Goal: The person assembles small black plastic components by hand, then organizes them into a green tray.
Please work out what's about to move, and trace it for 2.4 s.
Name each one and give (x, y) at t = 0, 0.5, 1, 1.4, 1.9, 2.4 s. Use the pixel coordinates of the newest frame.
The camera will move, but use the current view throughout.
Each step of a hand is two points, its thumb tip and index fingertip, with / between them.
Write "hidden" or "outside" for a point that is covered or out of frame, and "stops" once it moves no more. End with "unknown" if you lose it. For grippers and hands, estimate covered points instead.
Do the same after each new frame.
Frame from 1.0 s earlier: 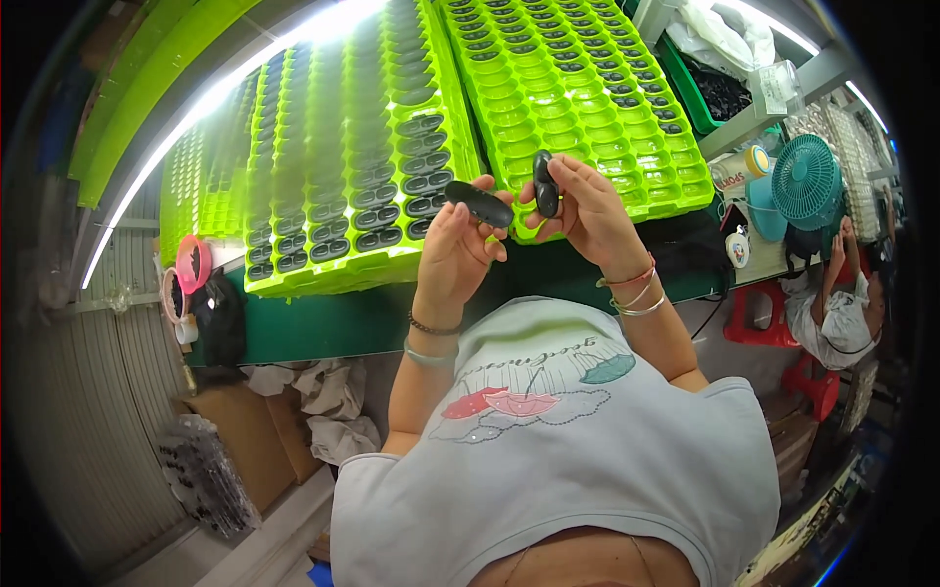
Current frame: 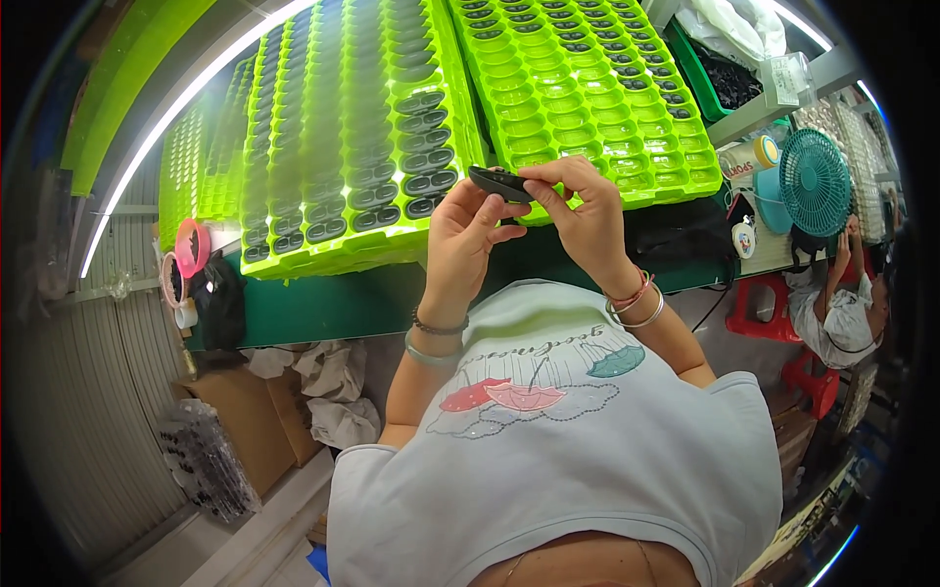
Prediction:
black oval plastic shell: (499, 186) (494, 190) (510, 206) (512, 211) (510, 206) (496, 189)
left hand: (495, 194)/(503, 178) (492, 197)/(499, 178) (502, 210)/(509, 191) (498, 219)/(502, 209) (489, 201)/(500, 201) (472, 188)/(473, 175)
right hand: (534, 187)/(526, 173) (542, 211)/(518, 190) (528, 216)/(520, 195) (532, 215)/(521, 206) (532, 194)/(521, 198) (525, 204)/(518, 186)

